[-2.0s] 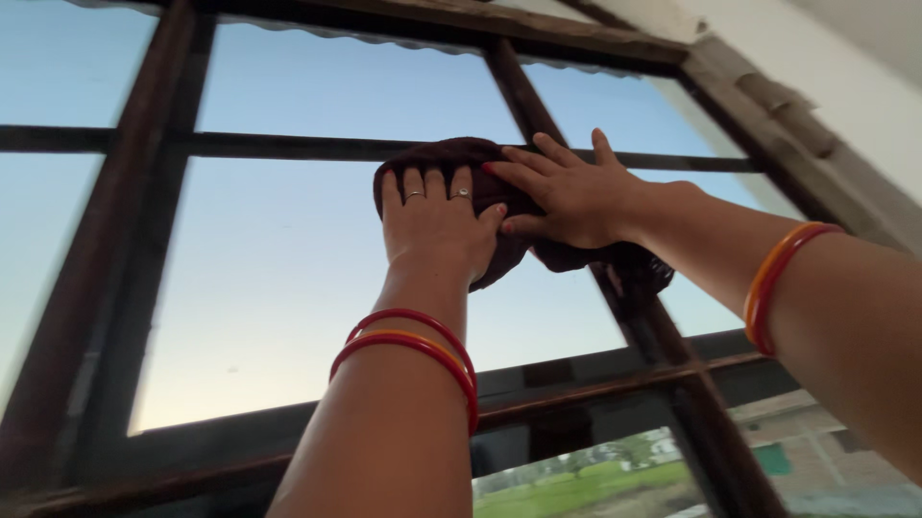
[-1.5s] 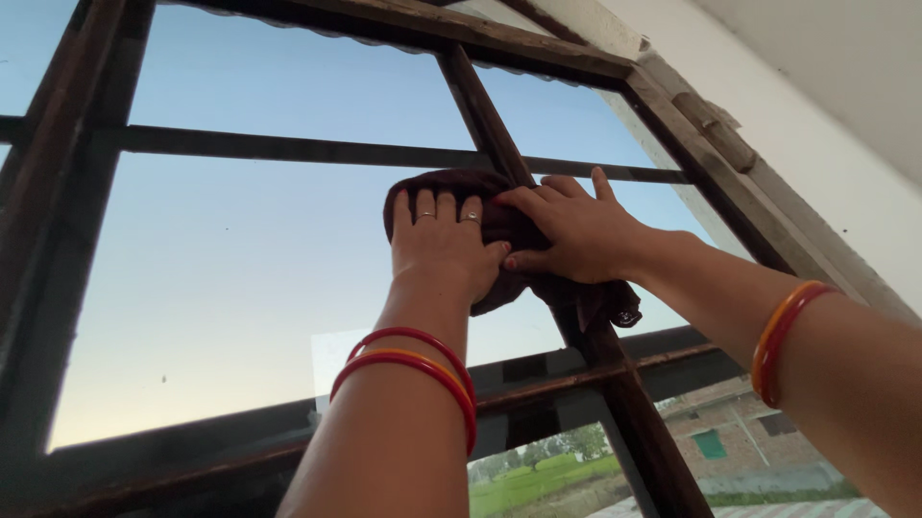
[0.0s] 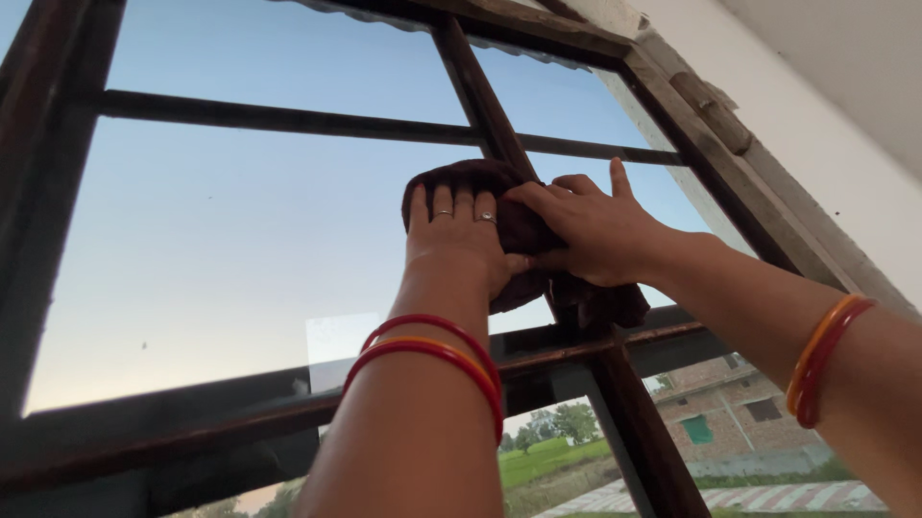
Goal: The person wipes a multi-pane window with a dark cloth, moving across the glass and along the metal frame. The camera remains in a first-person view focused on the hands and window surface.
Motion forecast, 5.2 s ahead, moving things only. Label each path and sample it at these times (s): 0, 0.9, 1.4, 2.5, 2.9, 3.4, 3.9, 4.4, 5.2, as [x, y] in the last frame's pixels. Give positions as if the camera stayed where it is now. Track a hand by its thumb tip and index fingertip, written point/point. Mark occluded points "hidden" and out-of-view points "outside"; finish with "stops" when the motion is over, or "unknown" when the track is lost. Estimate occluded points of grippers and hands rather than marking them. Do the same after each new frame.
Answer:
dark maroon cloth: [516, 230] [476, 260] [424, 260] [402, 238] [400, 230] [408, 209] [426, 199] [436, 209] [481, 231]
left hand: [531, 263]/[483, 186] [494, 312]/[458, 223] [427, 294]/[398, 226] [400, 250]/[363, 197] [399, 244]/[358, 190] [399, 224]/[354, 172] [406, 196]/[360, 148] [417, 204]/[372, 158] [467, 228]/[425, 178]
right hand: [525, 268]/[510, 196] [491, 305]/[485, 220] [431, 296]/[433, 225] [413, 278]/[414, 209] [418, 256]/[406, 198] [423, 231]/[412, 179] [428, 204]/[421, 152] [441, 211]/[432, 160] [488, 231]/[482, 178]

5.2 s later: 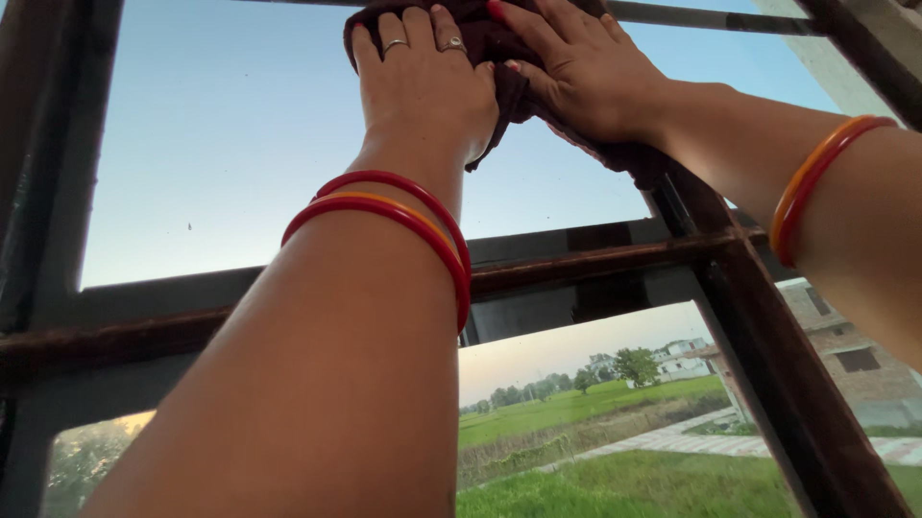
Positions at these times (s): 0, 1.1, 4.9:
dark maroon cloth: [504, 75] [550, 144] [581, 203]
left hand: [485, 68]/[431, 6] [544, 164]/[503, 102] [564, 190]/[528, 153]
right hand: [512, 72]/[503, 3] [566, 162]/[558, 101] [583, 190]/[576, 162]

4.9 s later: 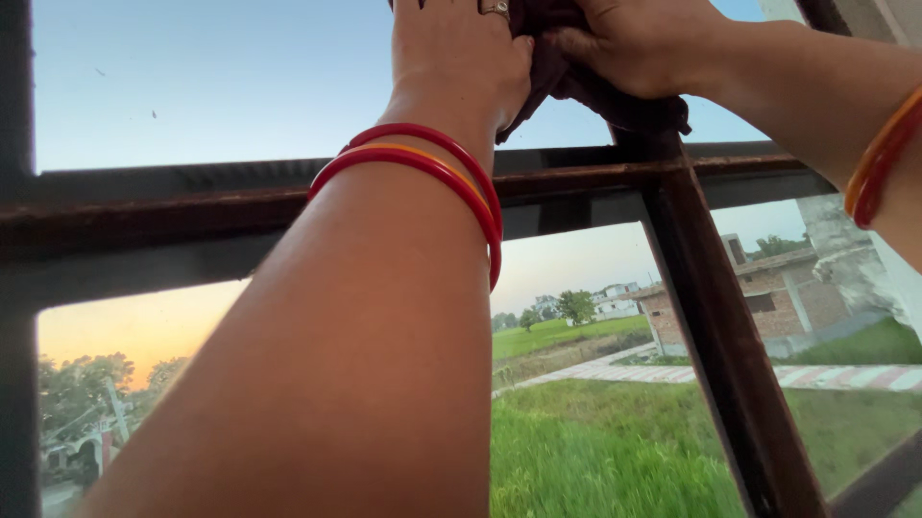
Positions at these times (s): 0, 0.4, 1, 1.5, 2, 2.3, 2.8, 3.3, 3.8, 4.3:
dark maroon cloth: [547, 60] [555, 86] [589, 120] [637, 133] [628, 139] [627, 148] [576, 157] [538, 181] [456, 198] [420, 163]
left hand: [531, 38]/outside [537, 69]/outside [553, 96]/[544, 54] [586, 134]/[576, 104] [575, 178]/[574, 157] [571, 189]/[574, 164] [518, 193]/[529, 147] [474, 205]/[470, 167] [430, 158]/[421, 132] [404, 117]/[371, 92]
right hand: [551, 43]/[546, 12] [558, 69]/[544, 18] [576, 88]/[563, 45] [614, 124]/[603, 71] [617, 194]/[602, 121] [631, 206]/[605, 127] [585, 205]/[556, 129] [545, 228]/[514, 153] [463, 194]/[434, 140] [410, 206]/[400, 104]

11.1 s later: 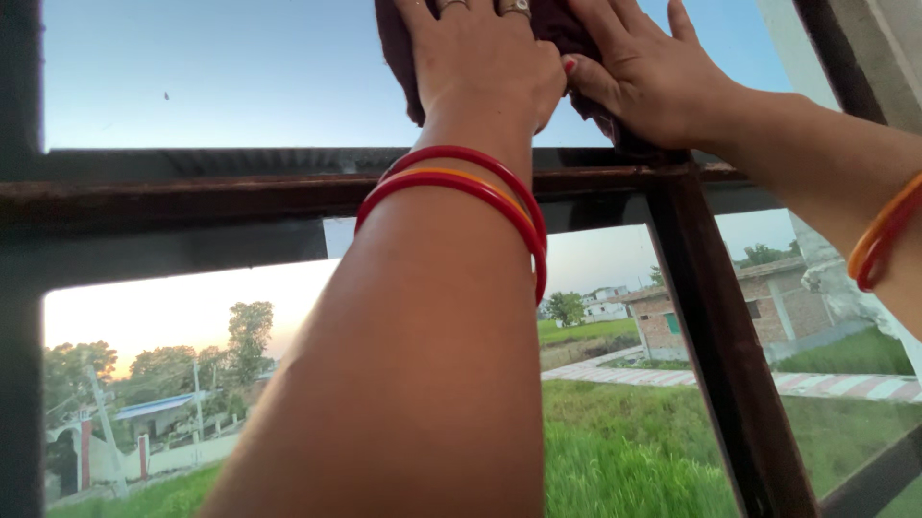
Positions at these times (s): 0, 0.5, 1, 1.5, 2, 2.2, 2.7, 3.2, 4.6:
dark maroon cloth: [559, 37] [581, 75] [601, 110] [604, 139] [600, 178] [613, 218] [607, 234] [610, 230] [485, 249]
left hand: [548, 61]/[519, 48] [566, 100]/[538, 67] [567, 117]/[550, 74] [554, 145]/[548, 140] [554, 158]/[541, 162] [519, 201]/[514, 181] [484, 207]/[489, 193] [490, 221]/[474, 197] [367, 244]/[340, 203]

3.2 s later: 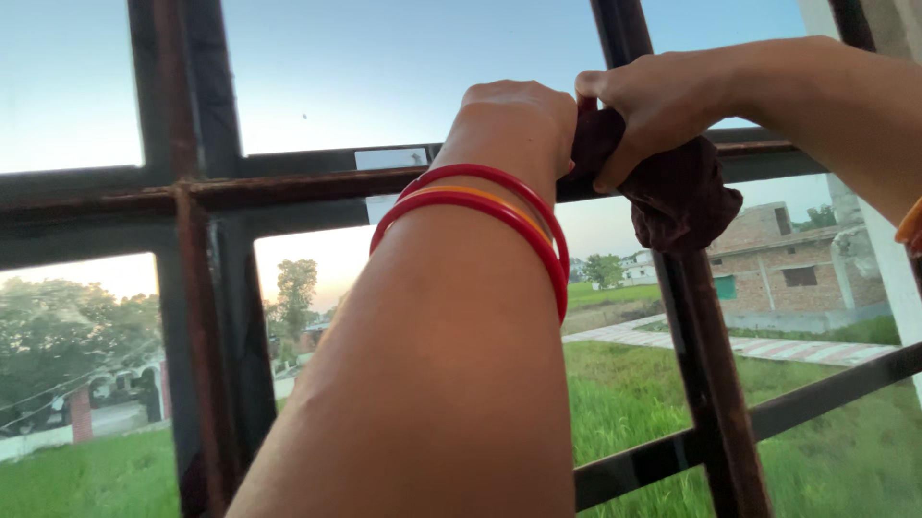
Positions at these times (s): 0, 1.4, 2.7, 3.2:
dark maroon cloth: [663, 176] [540, 192] [543, 203] [526, 200]
left hand: [547, 165]/[530, 143] [433, 185]/[405, 148] [423, 196]/[403, 160] [409, 205]/[378, 154]
right hand: [601, 197]/[594, 113] [482, 212]/[462, 122] [484, 225]/[464, 133] [458, 229]/[442, 138]

